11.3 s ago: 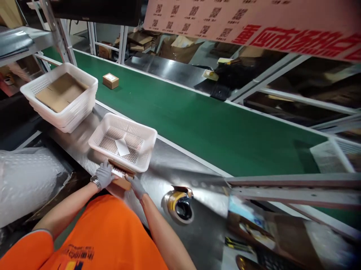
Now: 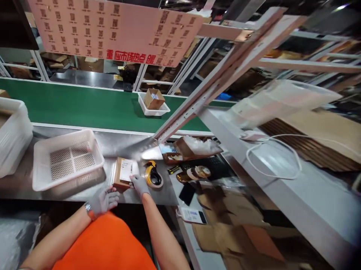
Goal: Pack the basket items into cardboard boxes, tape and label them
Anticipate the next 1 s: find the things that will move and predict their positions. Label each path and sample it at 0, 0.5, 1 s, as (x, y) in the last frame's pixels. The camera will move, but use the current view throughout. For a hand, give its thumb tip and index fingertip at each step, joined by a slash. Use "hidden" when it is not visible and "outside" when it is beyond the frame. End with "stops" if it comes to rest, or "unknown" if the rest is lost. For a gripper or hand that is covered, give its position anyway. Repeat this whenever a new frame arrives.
left hand: (113, 186)/(114, 190) (106, 177)/(105, 180) unknown
right hand: (128, 174)/(131, 179) (129, 171)/(134, 172) (116, 171)/(121, 160)

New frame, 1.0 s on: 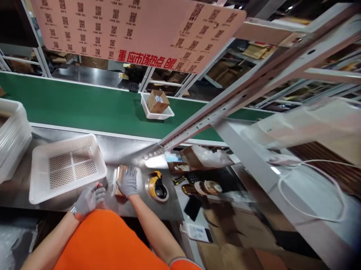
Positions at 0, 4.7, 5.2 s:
small cardboard box: (125, 183) (99, 103) (99, 103)
right hand: (118, 180)/(124, 168) (131, 189)/(130, 182) (136, 186)/(133, 180)

